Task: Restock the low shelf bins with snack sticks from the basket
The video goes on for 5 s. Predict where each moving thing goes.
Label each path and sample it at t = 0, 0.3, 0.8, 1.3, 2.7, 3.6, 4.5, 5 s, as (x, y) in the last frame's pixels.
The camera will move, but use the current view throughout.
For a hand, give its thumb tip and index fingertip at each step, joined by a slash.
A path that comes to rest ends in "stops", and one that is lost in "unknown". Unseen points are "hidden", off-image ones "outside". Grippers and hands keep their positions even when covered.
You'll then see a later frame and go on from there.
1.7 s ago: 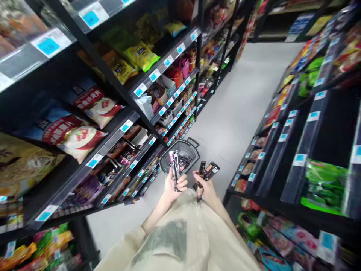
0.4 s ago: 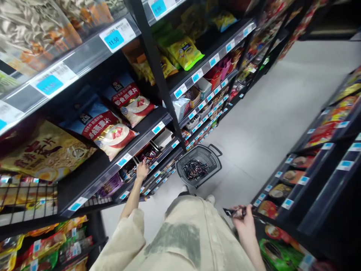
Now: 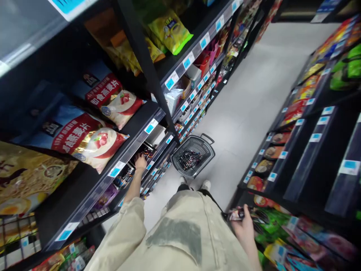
black snack stick: (232, 215) (233, 207) (212, 181) (204, 180) (197, 183) (199, 185) (207, 185) (221, 174)
black snack stick: (238, 215) (238, 208) (223, 185) (216, 187) (206, 187) (216, 189) (229, 192) (245, 197)
left hand: (143, 160)/(143, 154) (149, 159)/(147, 152) (194, 181)/(198, 181) (207, 182)/(200, 182) (202, 188)/(197, 183) (201, 177)/(203, 180) (206, 176)/(216, 187) (225, 170)/(227, 170)
right hand: (242, 203)/(242, 210) (236, 194)/(237, 201) (212, 179)/(214, 180) (215, 177)/(210, 178) (204, 191)/(210, 188) (214, 183)/(209, 182) (236, 182)/(215, 183) (250, 189)/(233, 188)

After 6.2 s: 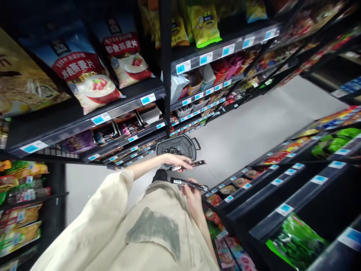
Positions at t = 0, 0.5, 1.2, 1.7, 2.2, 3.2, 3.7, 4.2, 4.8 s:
black snack stick: (189, 165) (149, 121) (160, 116) (156, 119) hidden hidden hidden hidden hidden
black snack stick: (190, 184) (189, 172) (189, 169) (184, 161) (178, 152) (154, 120) hidden hidden hidden
left hand: (193, 171)/(191, 169) (149, 123)/(150, 120) (157, 120)/(156, 119) (154, 122)/(156, 122) (169, 159)/(177, 153) (150, 123)/(151, 119) (154, 122)/(150, 124) (155, 122)/(151, 122) (163, 162)/(162, 162)
right hand: (184, 184)/(188, 180) (185, 170)/(188, 172) (185, 165)/(187, 171) (183, 157)/(183, 163) (173, 150)/(172, 158) (180, 157)/(178, 162) (177, 154)/(176, 158) (180, 157)/(177, 160) (184, 159)/(185, 160)

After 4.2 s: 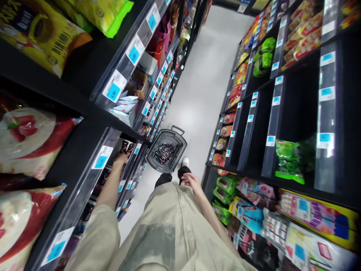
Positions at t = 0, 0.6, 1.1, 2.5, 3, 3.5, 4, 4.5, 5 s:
black snack stick: hidden hidden hidden (174, 158) (183, 174) (165, 226) (157, 237) (165, 247) (160, 249)
black snack stick: hidden hidden hidden (177, 157) (191, 173) (175, 212) (172, 231) (178, 232) (181, 236)
left hand: (129, 153)/(125, 155) (169, 179)/(167, 178) (169, 180)/(162, 178) (175, 163)/(175, 163) (187, 179)/(184, 174) (168, 230)/(171, 212) (155, 241)/(166, 225) (160, 246)/(161, 225) (158, 241)/(163, 237)
right hand: (185, 174)/(184, 175) (184, 161)/(184, 160) (165, 157)/(167, 154) (181, 158)/(175, 156) (187, 164)/(182, 156) (170, 207)/(170, 201) (165, 225)/(166, 216) (167, 222)/(166, 218) (171, 225)/(171, 228)

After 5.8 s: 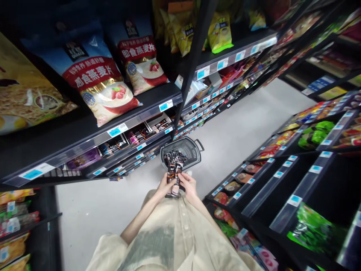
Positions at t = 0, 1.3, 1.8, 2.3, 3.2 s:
bunch of black snack sticks: hidden hidden hidden (171, 129) (201, 175)
right hand: (178, 174)/(180, 173) (214, 166)/(211, 168) (211, 166)/(208, 169) (207, 162)/(204, 162) (209, 175)/(208, 178)

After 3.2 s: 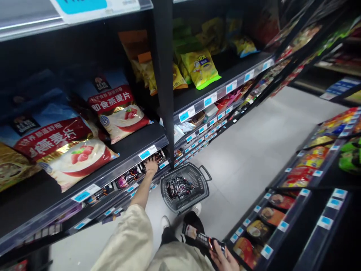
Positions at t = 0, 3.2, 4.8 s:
left hand: (156, 161)/(154, 157) (167, 222)/(163, 210) (184, 199)/(185, 205)
right hand: (214, 243)/(214, 244) (177, 194)/(179, 193) (194, 190)/(192, 193)

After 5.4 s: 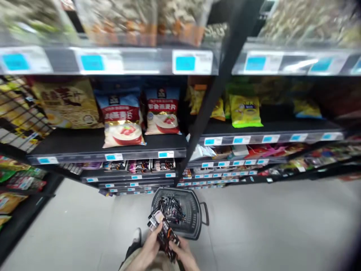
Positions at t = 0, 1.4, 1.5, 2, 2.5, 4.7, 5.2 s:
bunch of black snack sticks: (162, 232) outside outside outside (87, 264) hidden (170, 164)
black snack stick: (168, 233) outside outside outside hidden (175, 236) (171, 224)
left hand: (162, 221)/(163, 219) outside outside outside/(100, 259) (85, 258)/(99, 251) unknown
right hand: (169, 242)/(169, 243) (93, 264)/(106, 258) (90, 269)/(108, 256) (98, 257)/(110, 255) unknown

